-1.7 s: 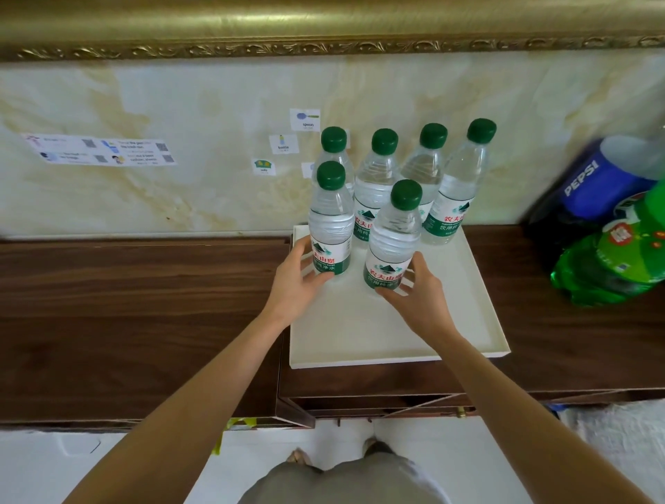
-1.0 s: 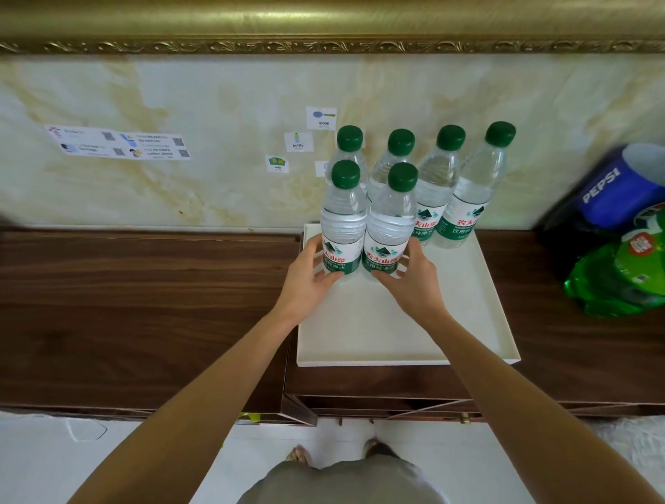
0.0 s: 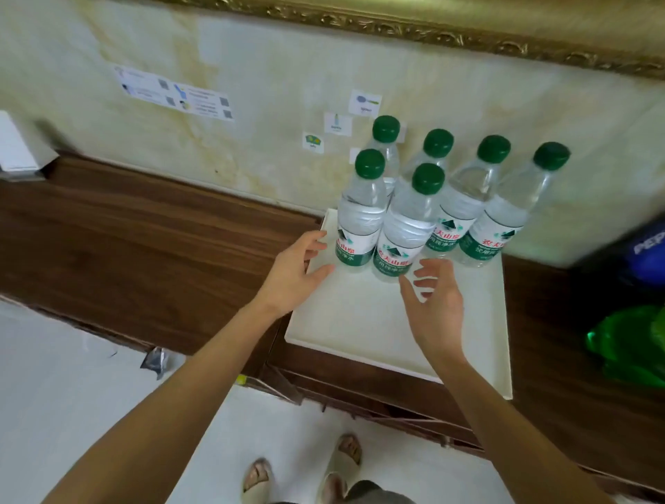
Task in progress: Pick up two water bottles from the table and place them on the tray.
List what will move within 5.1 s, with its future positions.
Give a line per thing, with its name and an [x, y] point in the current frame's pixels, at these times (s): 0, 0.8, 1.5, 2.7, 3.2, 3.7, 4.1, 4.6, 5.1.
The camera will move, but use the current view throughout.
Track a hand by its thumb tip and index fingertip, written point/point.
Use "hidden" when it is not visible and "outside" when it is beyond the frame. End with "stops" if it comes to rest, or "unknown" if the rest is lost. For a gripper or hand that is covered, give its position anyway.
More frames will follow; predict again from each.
left hand: [331, 266]/[325, 235] outside unknown
right hand: [401, 278]/[421, 263] outside unknown

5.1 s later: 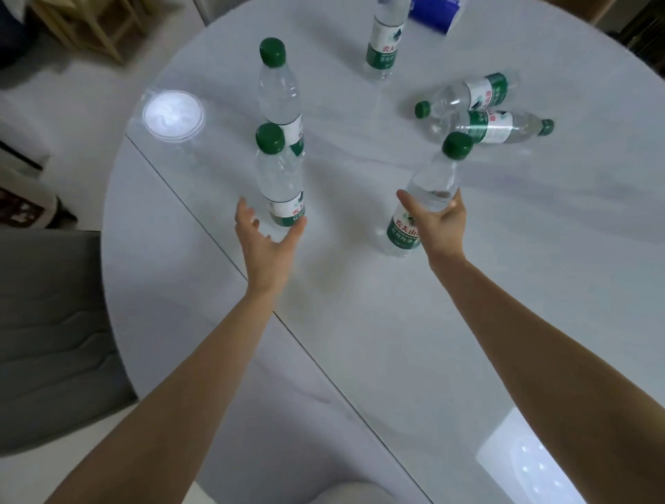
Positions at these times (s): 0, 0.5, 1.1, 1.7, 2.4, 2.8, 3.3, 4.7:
clear water bottle with green cap: [282, 182] [299, 224] outside outside outside outside outside outside
clear water bottle with green cap: [426, 197] [437, 261] outside outside outside outside outside outside
left hand: [302, 220]/[245, 201] [323, 221]/[307, 217] [565, 496]/outside outside outside outside outside outside
right hand: [398, 194]/[426, 184] [425, 244]/[427, 245] outside outside unknown

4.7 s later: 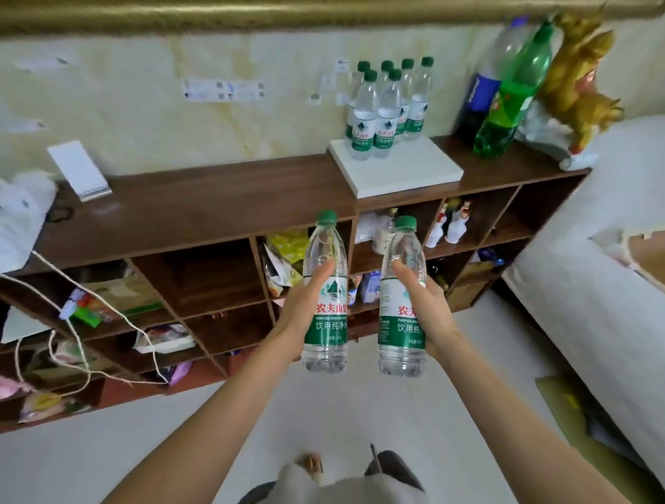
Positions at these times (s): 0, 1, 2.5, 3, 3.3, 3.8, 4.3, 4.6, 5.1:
clear water bottle with green cap: [325, 294] [373, 126] [372, 130] [372, 129] [372, 130] [372, 130] [370, 129] [370, 129] hidden
clear water bottle with green cap: [402, 298] [420, 114] [407, 131] [404, 131] [398, 129] [397, 127] [395, 125] [395, 125] hidden
left hand: [338, 260]/[339, 278] [386, 132]/[371, 121] [382, 153]/[364, 136] [380, 155]/[361, 138] [378, 155]/[361, 139] [378, 157]/[361, 139] [354, 160]/[347, 152] [321, 208]/[312, 206] outside
right hand: [390, 265]/[391, 271] [408, 117]/[419, 107] [395, 158]/[407, 143] [396, 159]/[406, 143] [390, 157]/[401, 141] [388, 155]/[399, 140] [392, 160]/[394, 157] [339, 191]/[336, 187] outside

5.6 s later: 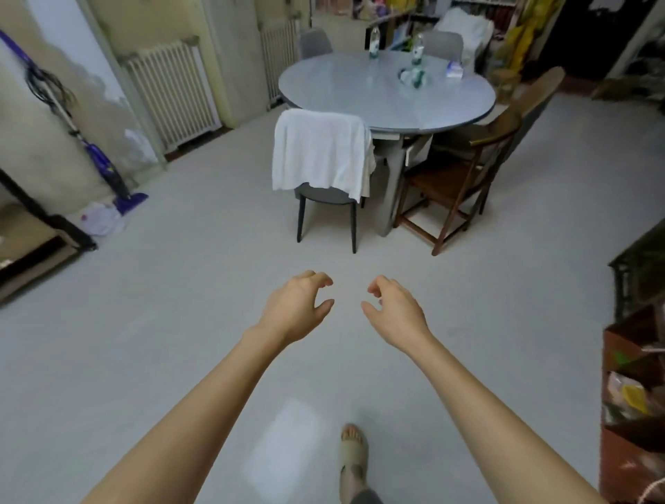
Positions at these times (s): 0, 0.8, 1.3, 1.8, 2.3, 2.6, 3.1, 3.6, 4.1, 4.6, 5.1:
clear water bottle with green cap: [408, 79] [408, 79] [408, 79] [408, 79] [408, 79] [408, 79] [411, 79] [397, 87] [398, 91] [394, 75] [371, 90]
clear water bottle with green cap: [418, 77] [418, 77] [418, 77] [418, 77] [418, 77] [418, 77] [418, 77] [417, 73] [428, 87] [418, 86] [385, 86]
left hand: [332, 296]/[330, 280] [267, 142]/[268, 139] [380, 106]/[382, 105] [419, 84]/[420, 83] [421, 73]/[420, 73] [418, 70]/[416, 68] [404, 81]/[418, 75] [404, 89]/[402, 85] [405, 94]/[402, 89] [399, 67]/[396, 74] [366, 74]/[366, 85]
right hand: [365, 298]/[371, 288] [297, 152]/[303, 152] [405, 115]/[409, 115] [440, 89]/[444, 89] [440, 75]/[442, 76] [437, 72]/[439, 74] [433, 75]/[434, 75] [411, 77]/[420, 69] [424, 90]/[434, 87] [415, 87]/[416, 85] [383, 80]/[376, 91]

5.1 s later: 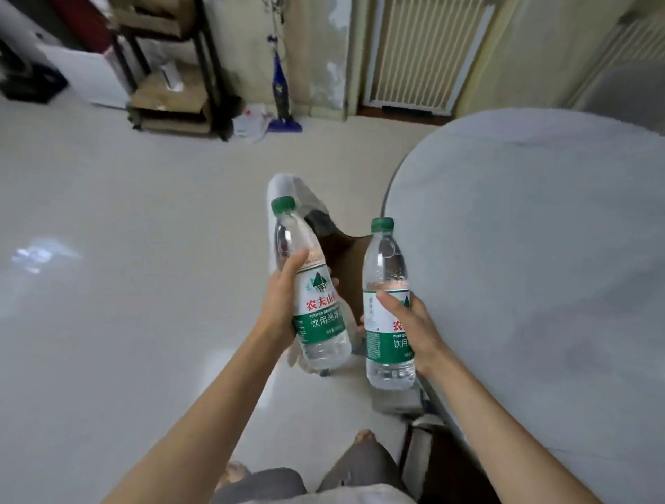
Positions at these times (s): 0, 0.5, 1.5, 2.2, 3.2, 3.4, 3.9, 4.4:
clear water bottle with green cap: [311, 287] outside hidden hidden hidden hidden hidden hidden
clear water bottle with green cap: [388, 306] outside hidden hidden hidden hidden hidden hidden
left hand: [312, 252]/[324, 266] outside unknown
right hand: [373, 297]/[370, 293] outside unknown

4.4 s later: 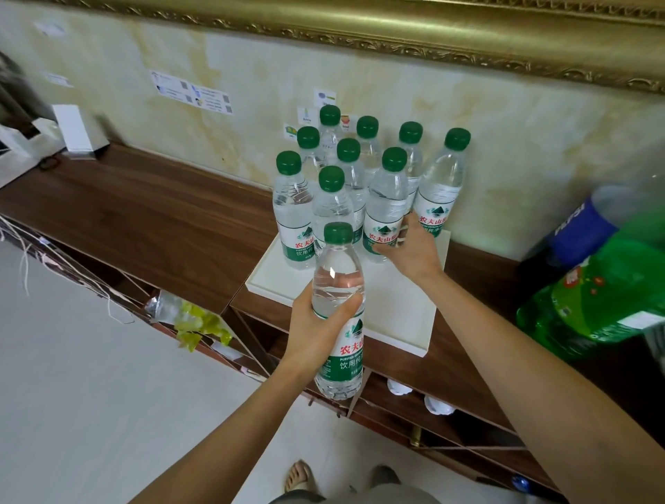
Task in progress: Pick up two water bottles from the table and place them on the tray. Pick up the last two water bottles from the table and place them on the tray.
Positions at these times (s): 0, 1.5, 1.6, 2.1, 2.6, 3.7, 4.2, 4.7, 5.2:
clear water bottle with green cap: [339, 312] [432, 231] [431, 231] [424, 218] [422, 216] hidden hidden hidden hidden
clear water bottle with green cap: [386, 205] [393, 220] [393, 220] [393, 220] [393, 220] hidden hidden hidden hidden
left hand: [357, 293]/[346, 282] [396, 196]/[403, 151] [393, 195]/[403, 149] [391, 201]/[403, 153] [403, 205]/[404, 149] outside outside outside outside
right hand: [370, 245]/[394, 222] [405, 266]/[432, 239] [406, 269]/[431, 239] [400, 255]/[429, 232] [414, 256]/[432, 235] outside outside outside outside

